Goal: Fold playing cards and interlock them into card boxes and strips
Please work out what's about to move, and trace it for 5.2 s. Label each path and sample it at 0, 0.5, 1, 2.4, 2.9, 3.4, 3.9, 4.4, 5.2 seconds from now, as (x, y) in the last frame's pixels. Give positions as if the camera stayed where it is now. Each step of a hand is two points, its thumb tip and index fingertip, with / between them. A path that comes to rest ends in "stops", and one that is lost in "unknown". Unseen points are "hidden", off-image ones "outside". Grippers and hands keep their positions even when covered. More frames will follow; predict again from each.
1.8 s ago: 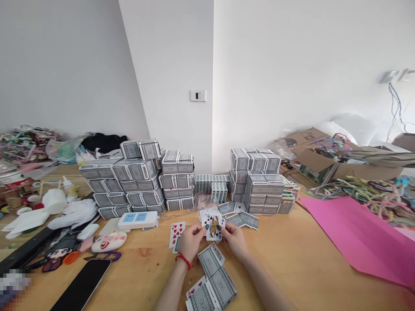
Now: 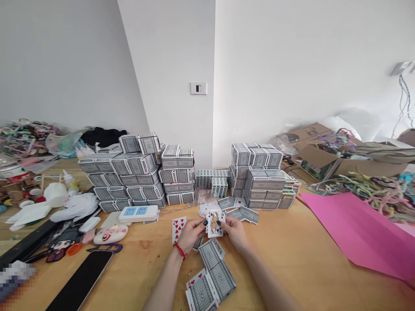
left hand: (208, 224)/(211, 221) (210, 222)/(211, 220) (208, 221)/(209, 219) (204, 218)/(206, 220) (208, 221)/(208, 230) (205, 220)/(206, 219) (208, 223)/(210, 222) stops
right hand: (218, 222)/(215, 224) (218, 223)/(214, 223) (218, 223)/(215, 224) (210, 227)/(214, 229) (217, 221)/(217, 220) stops

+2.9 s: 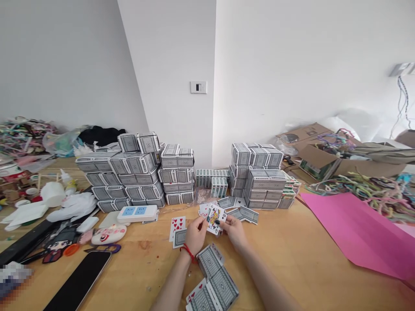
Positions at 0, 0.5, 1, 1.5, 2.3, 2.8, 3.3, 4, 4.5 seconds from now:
queen of spades playing card: (215, 219) (210, 220) (214, 219) (211, 218) (214, 224) (215, 224) (217, 228) (212, 222) (208, 224)
left hand: (208, 221)/(208, 230) (205, 220)/(206, 219) (208, 223)/(210, 222) (207, 220)/(207, 221) (210, 223)/(209, 223) (212, 223)/(210, 223) (215, 226)/(210, 227) (208, 220)/(206, 223) (204, 219)/(204, 223)
right hand: (217, 221)/(217, 220) (217, 221)/(214, 223) (216, 220)/(216, 223) (220, 217)/(217, 222) (219, 219)/(214, 217) (223, 216)/(215, 215) (221, 217)/(217, 222) (215, 220)/(213, 228) (215, 221)/(212, 217)

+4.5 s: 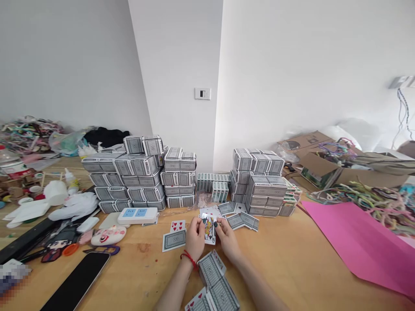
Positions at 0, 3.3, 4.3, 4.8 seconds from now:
queen of spades playing card: (209, 229) (212, 237) (209, 236) (206, 238)
right hand: (215, 226)/(213, 222) (218, 223)/(215, 228) (212, 230)/(212, 233) (211, 232)/(211, 234)

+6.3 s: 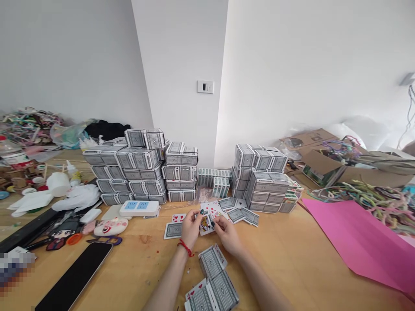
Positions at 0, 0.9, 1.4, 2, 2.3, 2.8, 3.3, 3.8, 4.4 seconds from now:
queen of spades playing card: (206, 224) (209, 232) (206, 231) (205, 231) (211, 218) (216, 230) (211, 230) (211, 228) (212, 225)
left hand: (203, 214)/(202, 213) (210, 221)/(212, 223) (207, 217)/(207, 220) (207, 217)/(207, 220) (201, 210)/(206, 213) (212, 224)/(215, 223) (213, 222)/(213, 223) (212, 221)/(211, 221) (210, 221)/(207, 223)
right hand: (213, 224)/(212, 226) (215, 232)/(215, 233) (211, 228)/(210, 230) (212, 232)/(212, 233) (216, 220)/(219, 225) (220, 217)/(218, 212) (215, 222)/(217, 225) (218, 220)/(218, 221) (220, 218)/(219, 218)

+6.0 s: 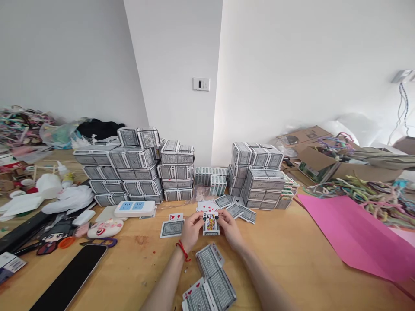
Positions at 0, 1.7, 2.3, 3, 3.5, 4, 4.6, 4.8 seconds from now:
right hand: (217, 218)/(217, 217) (216, 216)/(215, 224) (210, 221)/(210, 225) (211, 221)/(213, 225) stops

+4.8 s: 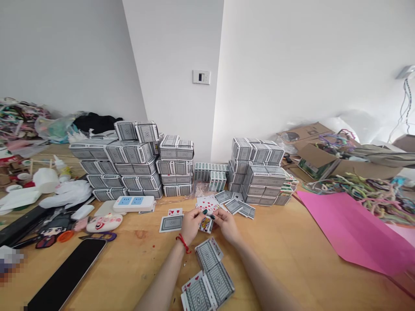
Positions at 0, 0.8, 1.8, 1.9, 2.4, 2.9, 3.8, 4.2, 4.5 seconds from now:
queen of spades playing card: (206, 224) (209, 219) (211, 224) (210, 224) (215, 219) (211, 215) (212, 210) stops
left hand: (207, 213)/(205, 221) (205, 213)/(208, 210) (208, 216)/(209, 217) (208, 216)/(210, 217) (208, 215)/(210, 209) (206, 213)/(206, 217) (206, 211)/(207, 220) (209, 215)/(206, 223) (209, 216)/(206, 224)
right hand: (212, 215)/(213, 219) (211, 216)/(209, 214) (215, 216)/(216, 216) (214, 216)/(216, 217) (217, 212)/(218, 211) (216, 212)/(216, 213) (219, 208)/(217, 215) (215, 212)/(213, 217) (210, 219)/(212, 221)

